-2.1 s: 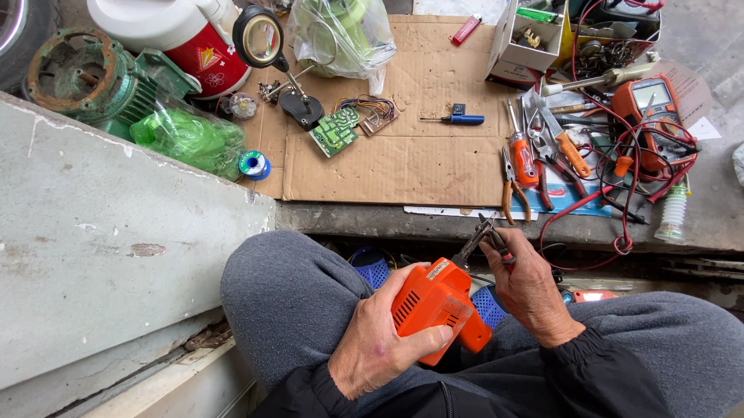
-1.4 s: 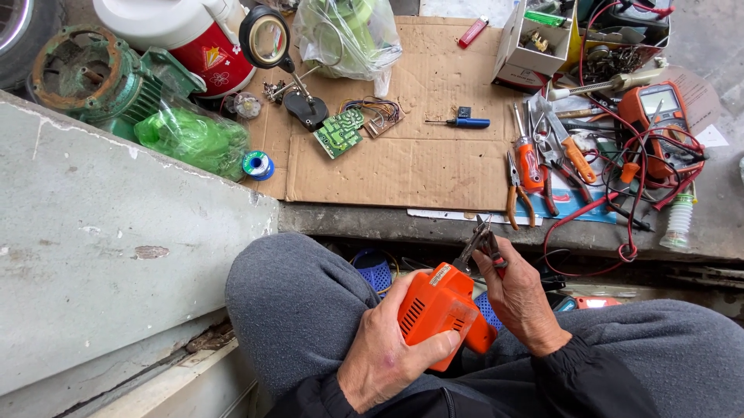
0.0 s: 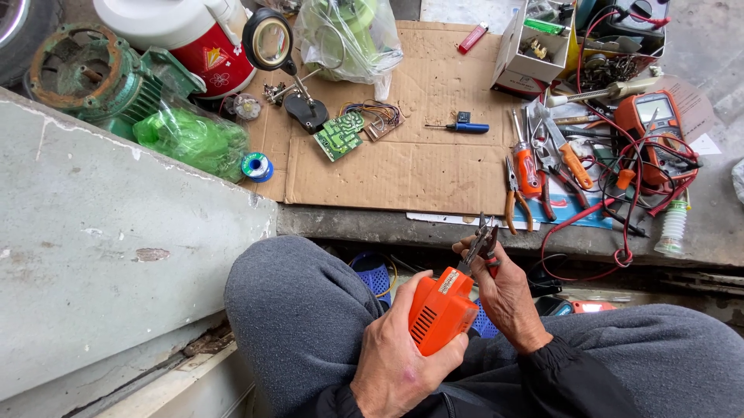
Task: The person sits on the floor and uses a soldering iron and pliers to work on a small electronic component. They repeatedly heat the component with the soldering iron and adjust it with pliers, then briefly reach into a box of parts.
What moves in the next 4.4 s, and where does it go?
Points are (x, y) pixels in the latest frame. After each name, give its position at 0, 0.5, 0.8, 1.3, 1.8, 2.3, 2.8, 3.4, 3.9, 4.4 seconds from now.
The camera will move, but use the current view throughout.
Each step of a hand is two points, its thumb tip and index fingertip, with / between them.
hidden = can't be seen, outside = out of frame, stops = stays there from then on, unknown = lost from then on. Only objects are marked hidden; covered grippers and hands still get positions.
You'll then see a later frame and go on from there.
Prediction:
orange soldering gun: (442, 311) (425, 296) (435, 300) (425, 297) (430, 293) (435, 303) (437, 315) (440, 317) (438, 315) (445, 320)
red and black long-nose pliers: (489, 250) (504, 263) (512, 288) (487, 287) (497, 289) (521, 255) (487, 256) (487, 258) (491, 257) (493, 256)
left hand: (465, 336)/(431, 276) (437, 320)/(410, 260) (451, 324)/(421, 266) (448, 326)/(417, 269) (448, 316)/(421, 270) (452, 327)/(421, 266) (461, 343)/(426, 281) (452, 340)/(431, 284) (453, 338)/(428, 280) (461, 344)/(438, 285)
right hand: (473, 255)/(462, 247) (485, 264)/(469, 273) (500, 272)/(474, 290) (480, 262)/(452, 273) (487, 258)/(469, 279) (504, 264)/(494, 260) (475, 264)/(476, 234) (474, 268)/(476, 230) (479, 264)/(481, 227) (483, 263)/(489, 236)

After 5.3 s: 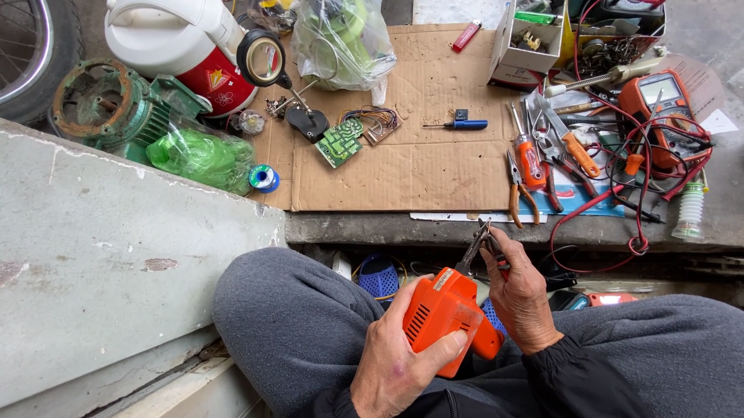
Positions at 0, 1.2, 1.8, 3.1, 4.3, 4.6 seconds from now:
orange soldering gun: (445, 315) (430, 302) (420, 296) (419, 288) (408, 212) (414, 216)
red and black long-nose pliers: (495, 250) (497, 237) (490, 254) (492, 271) (445, 181) (445, 181)
left hand: (460, 336)/(439, 283) (452, 325)/(414, 265) (437, 317)/(402, 261) (447, 310)/(400, 257) (401, 199)/(394, 204) (413, 213)/(398, 208)
right hand: (486, 257)/(490, 230) (478, 248)/(474, 240) (475, 255)/(465, 263) (481, 258)/(450, 268) (500, 143)/(499, 147) (555, 137)/(562, 130)

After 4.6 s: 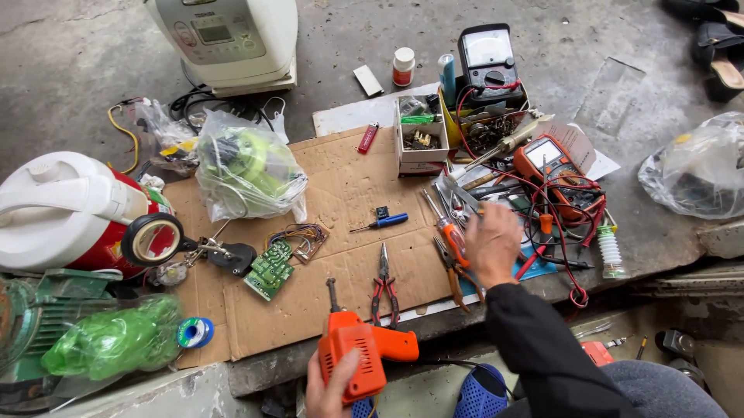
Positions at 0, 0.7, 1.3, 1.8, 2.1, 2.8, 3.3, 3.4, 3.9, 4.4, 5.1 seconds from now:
orange soldering gun: (356, 351) (364, 389) (372, 404) (376, 399) (377, 402) (380, 400) (382, 402) (383, 403) (378, 392) stops
orange-handled knife: (472, 206) (484, 205) (423, 380) (404, 398) (398, 393) (395, 389) (400, 391) (406, 393) (398, 402) (390, 396) (379, 399)
left hand: (351, 354)/(339, 341) (400, 405)/(353, 360) outside/(357, 372) outside/(359, 369) (409, 416)/(355, 380) (416, 414)/(358, 369) (416, 417)/(359, 371) outside/(360, 372) (411, 407)/(360, 365) (408, 400)/(362, 364) (405, 397)/(365, 365)
right hand: (471, 218)/(475, 211) (491, 216)/(496, 216) outside/(422, 365) outside/(398, 389) outside/(394, 384) outside outside outside/(407, 414) outside/(398, 404) outside/(389, 391) (382, 397)/outside

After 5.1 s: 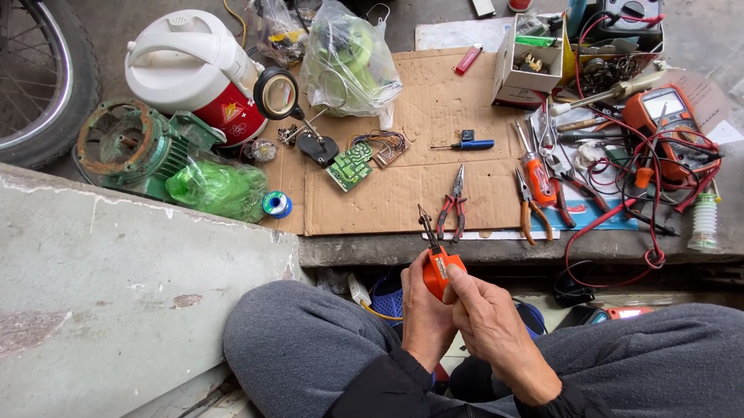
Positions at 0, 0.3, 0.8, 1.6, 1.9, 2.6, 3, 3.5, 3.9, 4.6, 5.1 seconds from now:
orange-handled knife: (446, 272) (446, 273) (446, 264) (449, 265) (447, 264) (446, 264) (439, 272) (458, 285) (491, 258) (526, 205) (534, 216)
left hand: (464, 283)/(430, 253) (464, 288)/(430, 252) (465, 292)/(430, 252) (461, 286)/(429, 252) (462, 284)/(428, 253) (459, 283)/(425, 253) (478, 292)/(428, 254) (462, 288)/(427, 252) (482, 292)/(428, 250) (476, 293)/(429, 256) (463, 283)/(426, 258)
right hand: (453, 266)/(452, 308) (452, 272)/(461, 312) (449, 273)/(464, 313) (450, 274)/(460, 310) (449, 273)/(458, 313) (450, 271)/(449, 312) (436, 294)/(449, 293) (449, 294)/(463, 310) (483, 257)/(485, 287) (508, 214)/(527, 201) (470, 294)/(451, 270)

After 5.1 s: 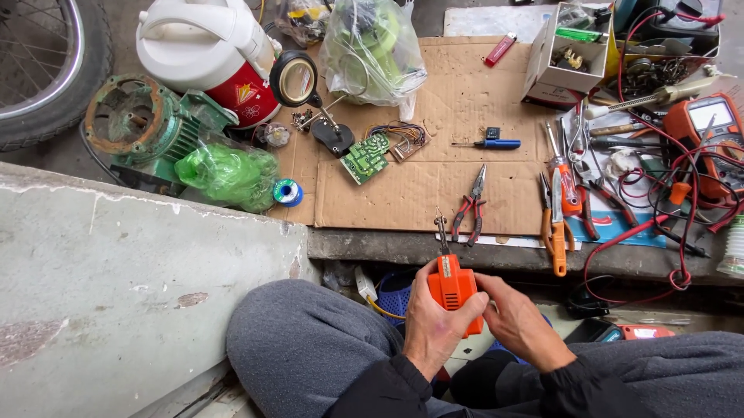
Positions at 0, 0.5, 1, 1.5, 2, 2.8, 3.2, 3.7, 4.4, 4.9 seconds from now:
orange soldering gun: (453, 290) (482, 298) (699, 287) (738, 268) (734, 291) (544, 311) (541, 307) (544, 310) stops
left hand: (481, 297)/(442, 264) (477, 283)/(472, 286) (465, 274)/(468, 275) (474, 290)/(472, 286) (483, 301)/(477, 296) (516, 304)/(521, 318) (516, 300)/(519, 313) (520, 301)/(517, 320) stops
right hand: (484, 304)/(465, 276) (486, 296)/(485, 272) (617, 286)/(615, 271) (672, 272)/(649, 268) (644, 296)/(630, 270) (517, 306)/(511, 308) (514, 300)/(509, 303) (518, 302)/(514, 303) stops

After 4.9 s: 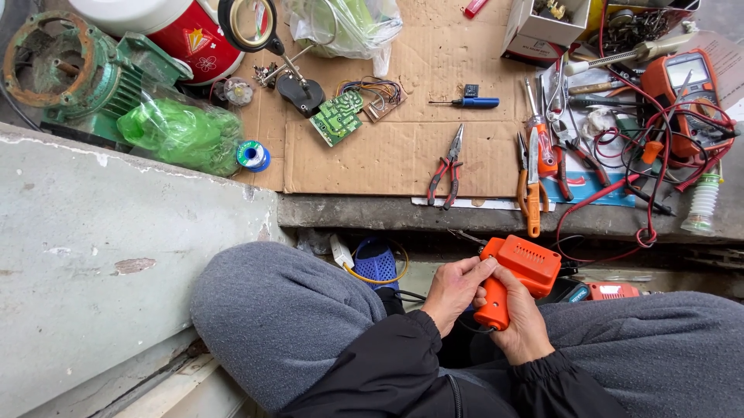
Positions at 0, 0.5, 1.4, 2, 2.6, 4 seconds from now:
orange soldering gun: (516, 271) (516, 269) (516, 269) (518, 269) (538, 265) outside
left hand: (493, 261)/(491, 278) (493, 261)/(492, 276) (492, 260)/(494, 275) (492, 259)/(495, 274) (502, 263)/(501, 235) (517, 74)/(521, 44)
right hand: (493, 263)/(489, 264) (493, 263)/(488, 264) (491, 262)/(488, 264) (491, 262)/(488, 264) (497, 269)/(498, 251) (637, 122)/(633, 116)

